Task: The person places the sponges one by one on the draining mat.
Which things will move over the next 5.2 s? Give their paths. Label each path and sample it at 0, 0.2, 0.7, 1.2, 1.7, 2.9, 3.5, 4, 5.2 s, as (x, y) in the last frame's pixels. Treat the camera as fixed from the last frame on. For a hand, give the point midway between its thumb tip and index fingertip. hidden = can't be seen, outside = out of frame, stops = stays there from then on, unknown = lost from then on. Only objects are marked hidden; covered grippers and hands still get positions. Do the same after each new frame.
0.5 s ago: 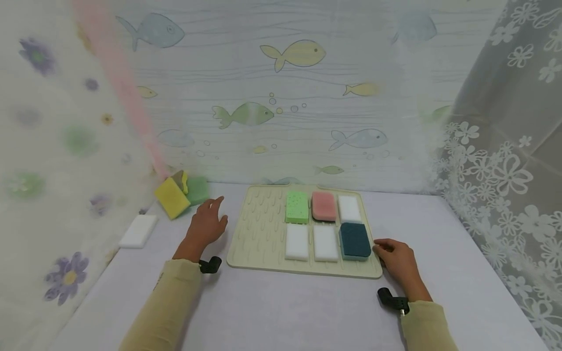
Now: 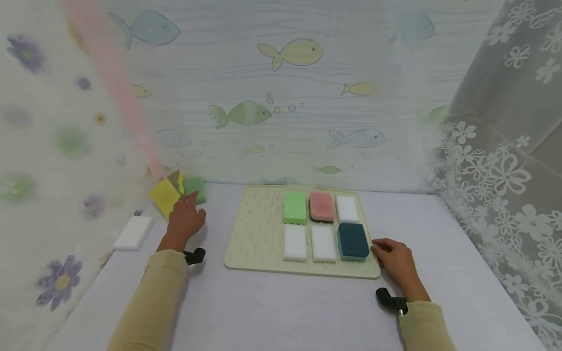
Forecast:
yellow rectangular sponge: (165, 197) (165, 197) (163, 193) (164, 193) (171, 192) (211, 191) (231, 190) (243, 193) (265, 199)
left hand: (197, 201) (190, 201) (180, 202) (177, 202) (182, 203) (220, 204) (239, 205) (250, 208) (272, 214)

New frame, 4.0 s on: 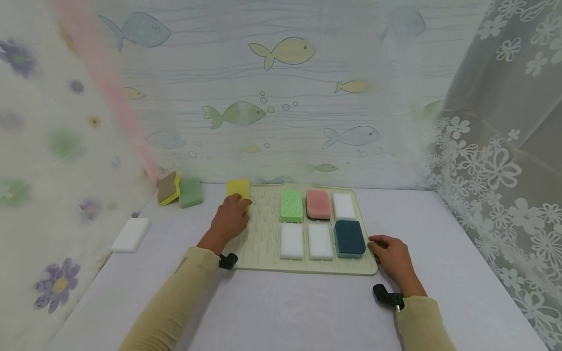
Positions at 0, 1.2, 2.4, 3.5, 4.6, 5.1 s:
yellow rectangular sponge: (239, 192) (261, 198) (268, 202) (267, 206) stops
left hand: (246, 207) (268, 213) (275, 214) (258, 211) (208, 196) (197, 196)

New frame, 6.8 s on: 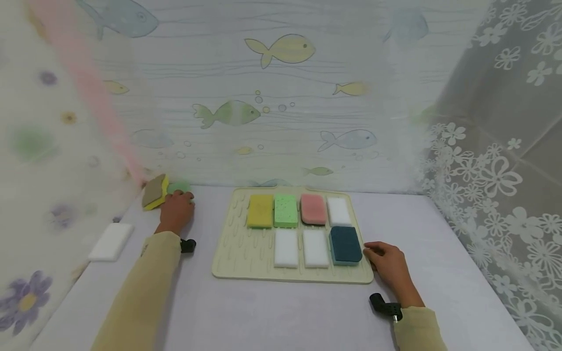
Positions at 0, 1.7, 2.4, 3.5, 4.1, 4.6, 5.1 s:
sage green sponge: (179, 189) (209, 206) (223, 219) (248, 238) (259, 241) stops
left hand: (190, 201) (217, 220) (232, 235) (252, 259) (264, 262) stops

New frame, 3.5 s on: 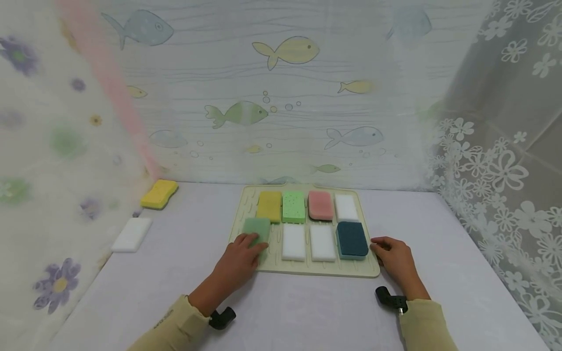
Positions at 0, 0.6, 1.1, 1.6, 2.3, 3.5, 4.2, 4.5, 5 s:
sage green sponge: (256, 232) (266, 235) (269, 237) (270, 237) (268, 241) stops
left hand: (260, 251) (272, 254) (275, 255) (275, 254) (267, 247) (205, 214) (169, 220) (154, 225) (135, 234)

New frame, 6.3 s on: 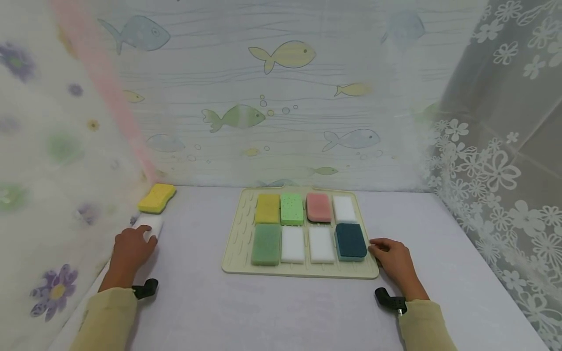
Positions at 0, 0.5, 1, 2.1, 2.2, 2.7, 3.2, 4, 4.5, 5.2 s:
white rectangular sponge: (148, 227) (166, 220) (186, 217) (219, 209) (222, 209) (234, 208) (243, 206) (247, 207) stops
left hand: (148, 235) (167, 228) (187, 223) (219, 215) (222, 214) (235, 213) (243, 212) (250, 211) (249, 212) (236, 206)

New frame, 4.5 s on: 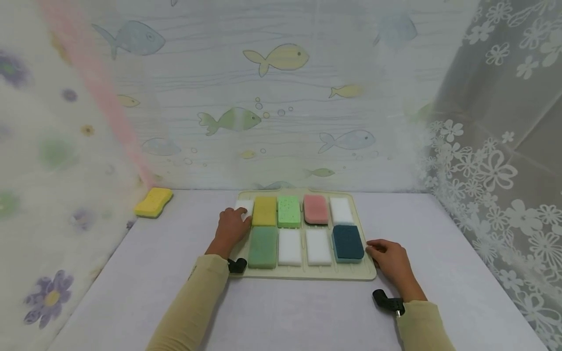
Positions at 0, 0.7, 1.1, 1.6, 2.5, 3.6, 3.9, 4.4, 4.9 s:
yellow sponge with brown scouring pad: (153, 202) (153, 202) (153, 202) (153, 202) (153, 202) (158, 200) (161, 202) (166, 210) (175, 217)
left hand: (246, 215) (233, 209) (220, 207) (194, 204) (151, 197) (157, 207) (160, 210) (166, 217) (175, 226)

